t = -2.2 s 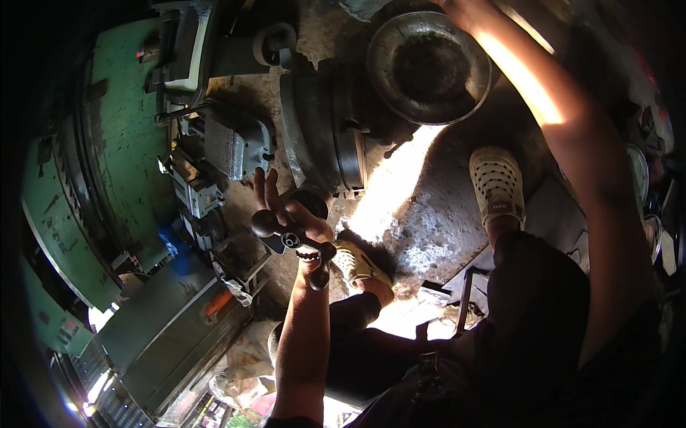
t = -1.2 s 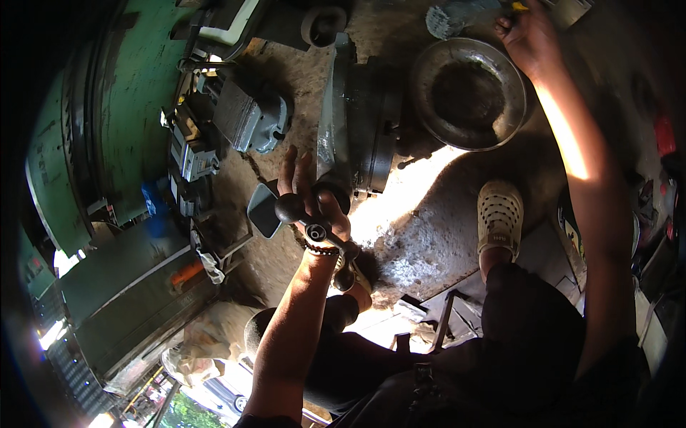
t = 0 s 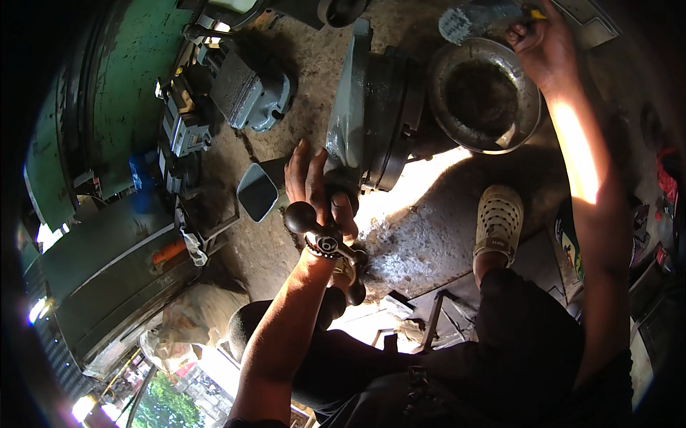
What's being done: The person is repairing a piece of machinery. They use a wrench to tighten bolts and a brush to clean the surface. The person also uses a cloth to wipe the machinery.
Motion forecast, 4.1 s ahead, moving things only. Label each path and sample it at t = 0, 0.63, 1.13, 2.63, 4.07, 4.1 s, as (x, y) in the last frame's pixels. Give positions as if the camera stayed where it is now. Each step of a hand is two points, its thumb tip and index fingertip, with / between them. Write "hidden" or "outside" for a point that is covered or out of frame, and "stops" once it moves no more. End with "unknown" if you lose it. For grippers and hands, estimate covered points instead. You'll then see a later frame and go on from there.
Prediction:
paintbrush with yellow and black handle: (491, 18) outside (240, 187) hidden (253, 171) (253, 171)
stained white and dark cloth: (194, 246) (194, 246) (194, 246) (194, 246) (52, 326) hidden
left hand: (339, 196)/(321, 150) (364, 189)/(344, 148) (392, 200)/(365, 147) (376, 166)/(373, 116) (396, 172)/(384, 128) (388, 171)/(376, 130)

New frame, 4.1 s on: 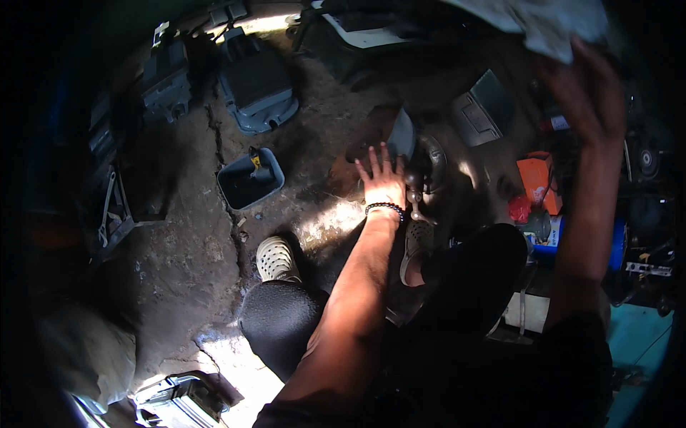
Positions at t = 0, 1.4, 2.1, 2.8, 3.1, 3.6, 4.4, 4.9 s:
stained white and dark cloth: (547, 24) (443, 153) (423, 137) stops
left hand: (400, 178)/(396, 155) (375, 181)/(371, 158) (379, 181)/(377, 160) (386, 182)/(372, 163) (382, 181)/(377, 163) (383, 182)/(373, 166) (388, 182)/(379, 164) (388, 181)/(381, 164)
right hand: (586, 49)/(551, 16) (435, 161)/(435, 156) (412, 151)/(413, 144) (415, 156)/(413, 146) (416, 151)/(416, 145) (412, 155)/(411, 147) (414, 158)/(412, 148) (417, 151)/(416, 142)

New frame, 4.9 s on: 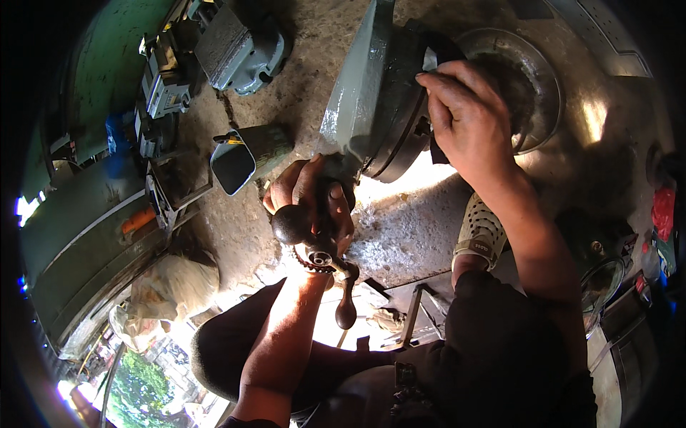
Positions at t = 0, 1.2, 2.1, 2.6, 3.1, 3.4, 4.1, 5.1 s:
right hand: (436, 93)/(423, 75) (436, 103)/(419, 85) (428, 101)/(412, 81) (432, 110)/(417, 88) stops

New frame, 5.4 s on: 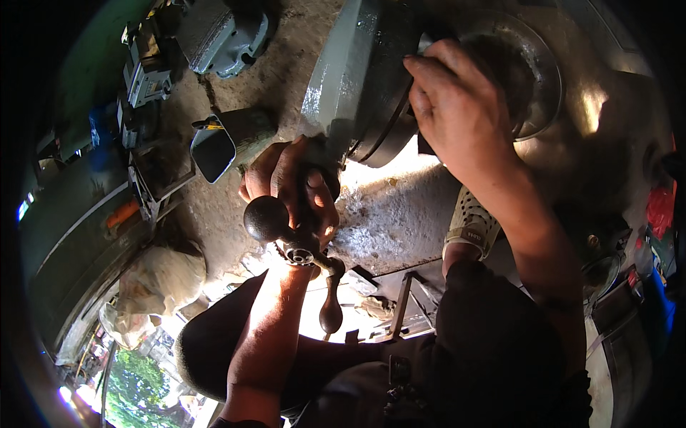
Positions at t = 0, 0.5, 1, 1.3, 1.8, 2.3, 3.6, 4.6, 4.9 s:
stained white and dark cloth: (431, 39) (433, 33) (432, 39) (430, 38) (437, 36) (433, 39) (435, 44) (442, 52) (599, 217)
left hand: (319, 173)/(299, 136) (311, 168)/(294, 137) (314, 171)/(295, 138) (313, 171)/(295, 138) (315, 171)/(295, 137) (313, 170)/(292, 137) (314, 169)/(295, 136) (316, 169)/(295, 134) (326, 153)/(314, 124)
right hand: (425, 82)/(408, 57) (429, 71)/(414, 50) (426, 83)/(410, 62) (423, 85)/(404, 63) (430, 80)/(413, 57) (423, 83)/(404, 61) (429, 95)/(411, 71) (445, 95)/(428, 79) (631, 208)/(636, 189)

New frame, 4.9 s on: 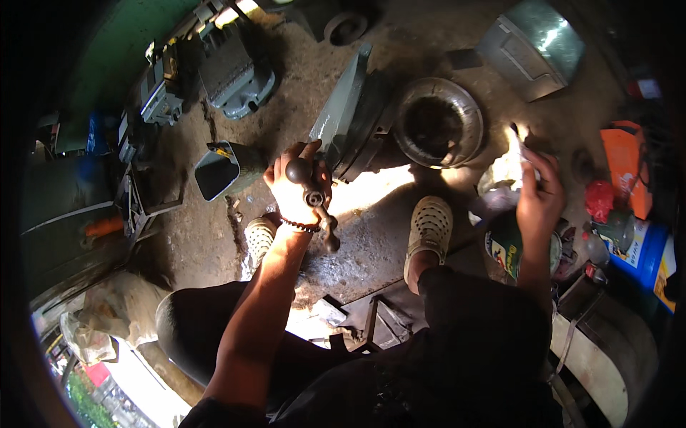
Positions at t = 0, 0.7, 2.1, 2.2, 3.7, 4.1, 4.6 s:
paintbrush with yellow and black handle: (221, 150) (221, 150) (221, 150) (221, 150) (228, 156) (227, 170) (209, 159)
stained white and dark cloth: (504, 177) (591, 298) (451, 288) (434, 300) (133, 219) (134, 225) (136, 232)
left hand: (322, 164)/(317, 143) (328, 170)/(308, 139) (321, 279)/(304, 242) (320, 277)/(305, 234) (141, 216)/(134, 214) (149, 213)/(134, 211) (237, 198)/(206, 162)
right hand: (525, 162)/(523, 149) (641, 310)/(653, 290) (511, 222)/(510, 188) (485, 238)/(478, 200) (228, 145)/(221, 125) (229, 172)/(228, 162) (213, 147)/(218, 142)

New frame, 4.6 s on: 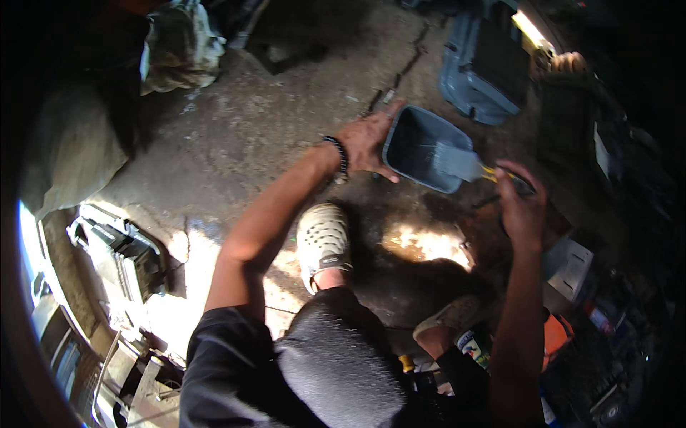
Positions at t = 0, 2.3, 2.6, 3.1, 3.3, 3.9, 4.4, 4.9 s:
paintbrush with yellow and black handle: (480, 169) (485, 191) (497, 184) (495, 180) (502, 184) (507, 185) (485, 214) (501, 209)
stained white and dark cloth: (180, 45) (173, 17) (185, 35) (185, 35) (185, 35) (185, 35) (185, 35) hidden
left hand: (393, 182)/(400, 100) (162, 43)/(156, 31) (320, 121)/(284, 40) (394, 169)/(401, 104) (396, 171)/(396, 109) stops
right hand: (496, 169)/(496, 165) (500, 192)/(500, 191) (511, 181)/(511, 181) (510, 172)/(509, 175) (516, 174)/(515, 180) (518, 197)/(523, 185) (498, 231)/(497, 215) (515, 228)/(514, 208)

